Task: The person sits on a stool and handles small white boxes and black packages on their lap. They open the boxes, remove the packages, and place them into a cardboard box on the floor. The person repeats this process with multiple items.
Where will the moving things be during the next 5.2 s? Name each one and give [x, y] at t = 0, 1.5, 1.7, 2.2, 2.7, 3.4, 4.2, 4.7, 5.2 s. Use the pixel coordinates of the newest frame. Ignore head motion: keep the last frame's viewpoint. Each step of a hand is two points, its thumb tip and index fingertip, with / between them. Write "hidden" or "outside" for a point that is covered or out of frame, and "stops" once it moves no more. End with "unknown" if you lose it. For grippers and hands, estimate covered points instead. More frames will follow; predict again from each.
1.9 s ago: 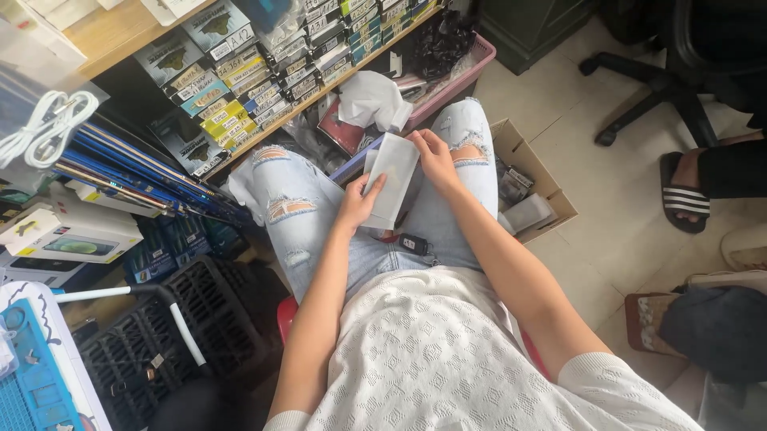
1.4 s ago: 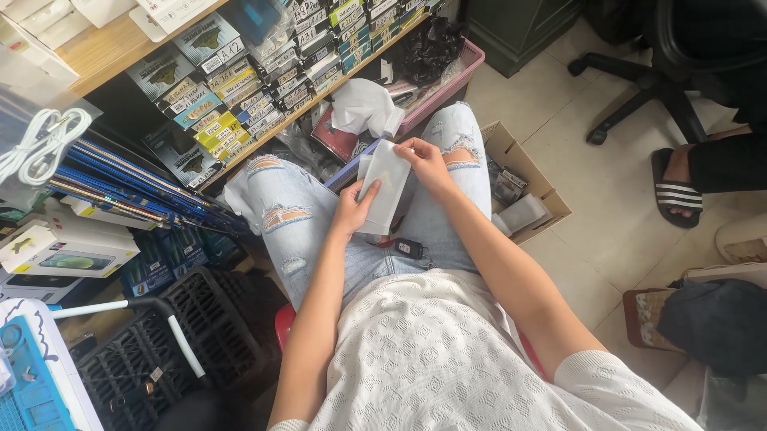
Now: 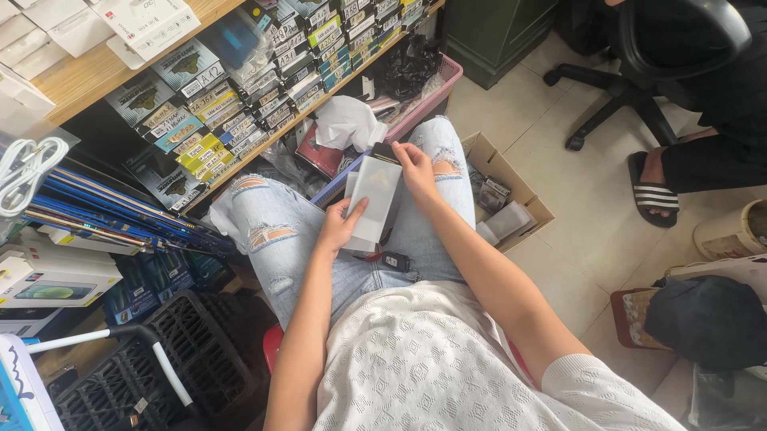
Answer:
translucent white sleeve: [374, 199] [361, 206] [359, 207] [359, 206] [358, 208] [357, 205] [355, 208] [343, 201] [358, 205]
black screen protector with gold print: [385, 153] [376, 165] [380, 164] [368, 168] [368, 167] [366, 165] [366, 167] [349, 160] [371, 167]
translucent white sleeve: [355, 213] [354, 223] [353, 229] [353, 232] [354, 233] [354, 231] [352, 234] [346, 229] [355, 232]
left hand: [371, 197]/[374, 204] [345, 193]/[357, 192] [340, 191]/[356, 204] [350, 195]/[355, 208] [349, 195]/[358, 200] [347, 195]/[355, 200] [347, 192]/[355, 202] [337, 194]/[348, 203] [349, 195]/[356, 191]
right hand: [395, 143]/[391, 152] [398, 147]/[395, 150] [403, 145]/[399, 147] [370, 170]/[369, 142] [362, 183]/[350, 168] [357, 193]/[342, 180] [380, 164]/[377, 141] [353, 210]/[340, 197] [382, 160]/[391, 132]

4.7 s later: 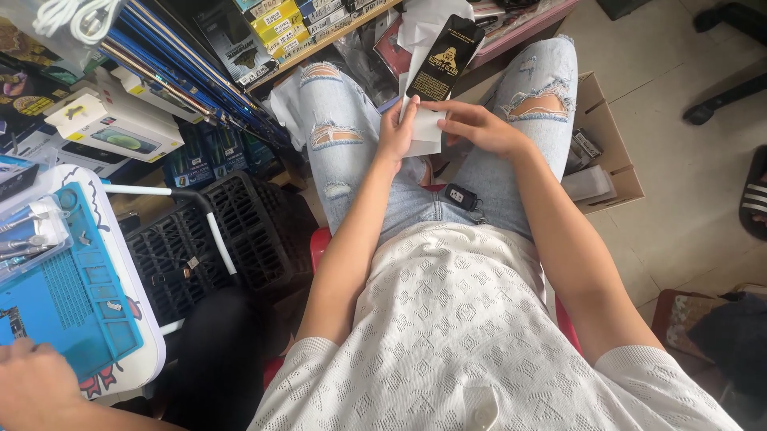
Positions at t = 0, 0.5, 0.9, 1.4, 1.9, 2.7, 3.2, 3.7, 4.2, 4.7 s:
translucent white sleeve: [423, 110] [435, 121] [436, 121] [431, 119] [432, 124] [429, 117] [429, 120] stops
black screen protector with gold print: [445, 61] [463, 78] [464, 78] [463, 76] [462, 77] [456, 72] [454, 74] [457, 74] stops
right hand: [432, 124]/[420, 105] [480, 71]/[501, 37] [452, 98]/[440, 76] [437, 123]/[424, 97] [444, 111]/[432, 83] [436, 125]/[423, 100] [460, 93]/[453, 63] [466, 81]/[457, 66] [441, 117]/[424, 99] [479, 72]/[507, 39]

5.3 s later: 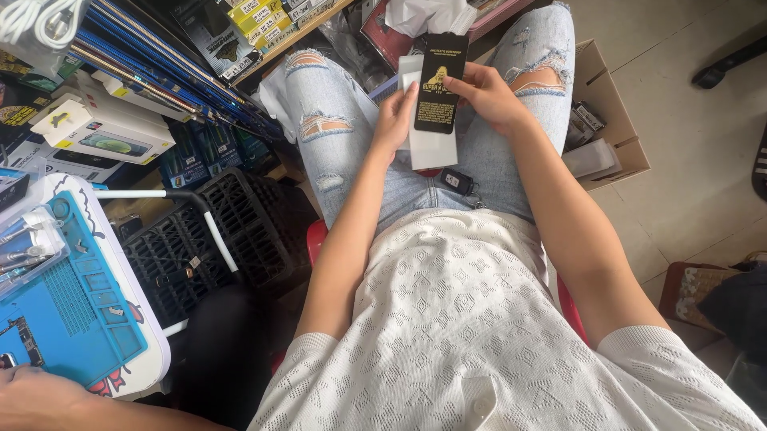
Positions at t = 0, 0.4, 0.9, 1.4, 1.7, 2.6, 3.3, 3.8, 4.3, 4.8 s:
translucent white sleeve: [433, 135] [429, 125] [427, 129] [428, 129] [429, 130] [421, 126] [435, 108] [471, 70] [610, 127] [553, 171]
black screen protector with gold print: [440, 83] [482, 30] [480, 36] [461, 50] [450, 67] hidden hidden hidden hidden hidden
translucent white sleeve: [409, 96] [415, 74] [415, 74] [415, 75] [416, 75] [411, 74] [409, 85] [418, 103] [423, 108] [426, 109]
left hand: [415, 84]/[429, 85] [425, 91]/[431, 99] [426, 91]/[431, 108] [426, 89]/[436, 92] [425, 90]/[431, 103] [413, 83]/[425, 88] [424, 89]/[430, 97] [407, 83]/[425, 87] [416, 90]/[433, 97] [419, 91]/[435, 100]
right hand: [444, 79]/[437, 78] [492, 36]/[496, 47] [490, 35]/[490, 45] [472, 49]/[466, 54] [458, 64]/[471, 33] [437, 94]/[431, 81] [454, 69]/[447, 61] [512, 31]/[522, 47] [661, 113]/[664, 111] [571, 170]/[556, 168]

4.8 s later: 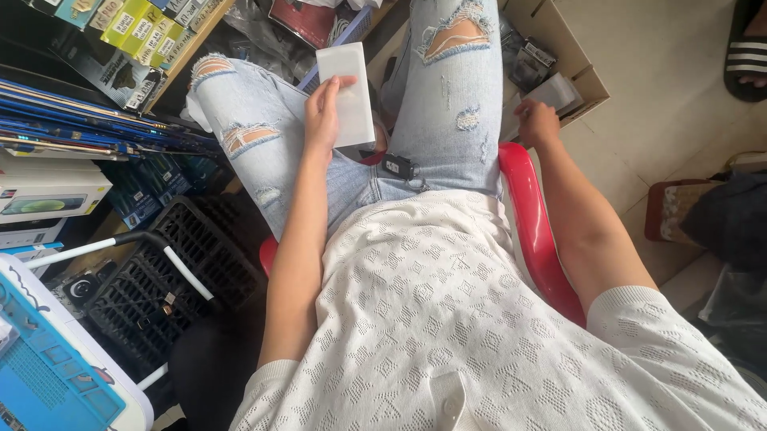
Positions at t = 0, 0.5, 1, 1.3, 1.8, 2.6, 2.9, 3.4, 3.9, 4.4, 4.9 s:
black screen protector with gold print: hidden hidden hidden hidden hidden [366, 34] [367, 27] [369, 21] [379, 18] [362, 44] [358, 41]
left hand: [333, 78]/[356, 82] [322, 79]/[336, 73] [341, 82]/[302, 52] [354, 90]/[347, 70] [350, 89]/[348, 70] [356, 93]/[363, 82] [351, 90]/[359, 82] [348, 89]/[356, 83] [337, 83]/[353, 89] [340, 86]/[353, 76] [335, 83]/[347, 74]
right hand: [530, 115]/[515, 115] [532, 113]/[523, 98] outside [357, 23]/[352, 29] [352, 42]/[348, 47] [372, 21]/[380, 39] [368, 26]/[368, 33] [371, 21]/[383, 33] [389, 7]/[389, 11] [363, 33]/outside [351, 69]/[333, 29]

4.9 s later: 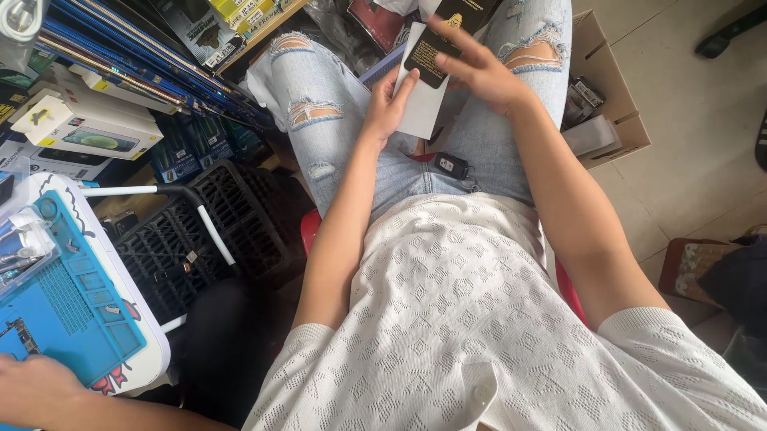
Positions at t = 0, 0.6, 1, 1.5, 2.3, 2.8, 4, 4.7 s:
black screen protector with gold print: [447, 36] [444, 32] [437, 24] [453, 39] [438, 29] [434, 33] [440, 36] [452, 44]
left hand: [415, 71]/[424, 67] [413, 70]/[421, 70] [407, 68]/[413, 76] [419, 74]/[424, 85] [407, 70]/[415, 64] [407, 67]/[417, 64] [410, 69]/[420, 68] [420, 76]/[431, 67]
right hand: [438, 59]/[428, 20] [439, 54]/[429, 19] [428, 82]/[406, 59] [453, 38]/[451, 5] [427, 91]/[405, 62] [433, 65]/[421, 34] [459, 30]/outside [465, 29]/outside

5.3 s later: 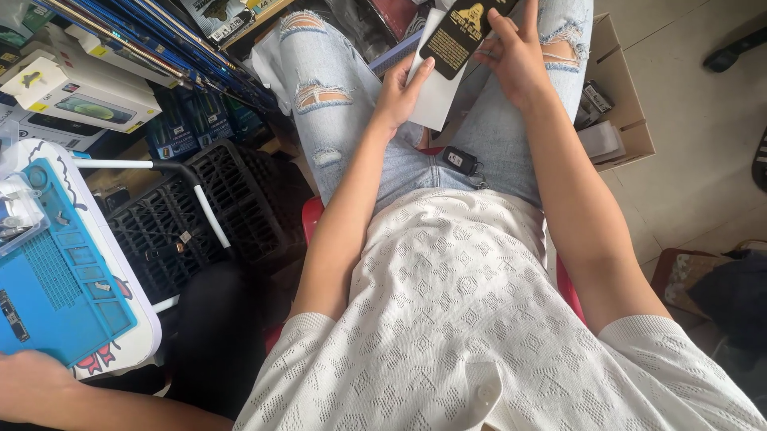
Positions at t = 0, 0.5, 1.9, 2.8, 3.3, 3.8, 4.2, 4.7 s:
translucent white sleeve: [435, 78] [431, 106] [434, 89] [432, 91] [446, 65] [453, 100] [456, 97] [459, 88]
black screen protector with gold print: [466, 26] [451, 47] [469, 20] hidden hidden hidden hidden hidden
left hand: [432, 61]/[443, 62] [424, 54]/[440, 55] [428, 58]/[422, 51] [418, 50]/[423, 62] [437, 47]/[443, 53] [452, 69]/[451, 85] [452, 72]/[453, 88] [458, 67]/[459, 83]
right hand: [490, 16]/outside [458, 46]/[452, 35] [475, 25]/[470, 18] [444, 60]/[457, 67] [459, 9]/[455, 4] outside [574, 127]/[569, 129] [578, 164]/[578, 138]

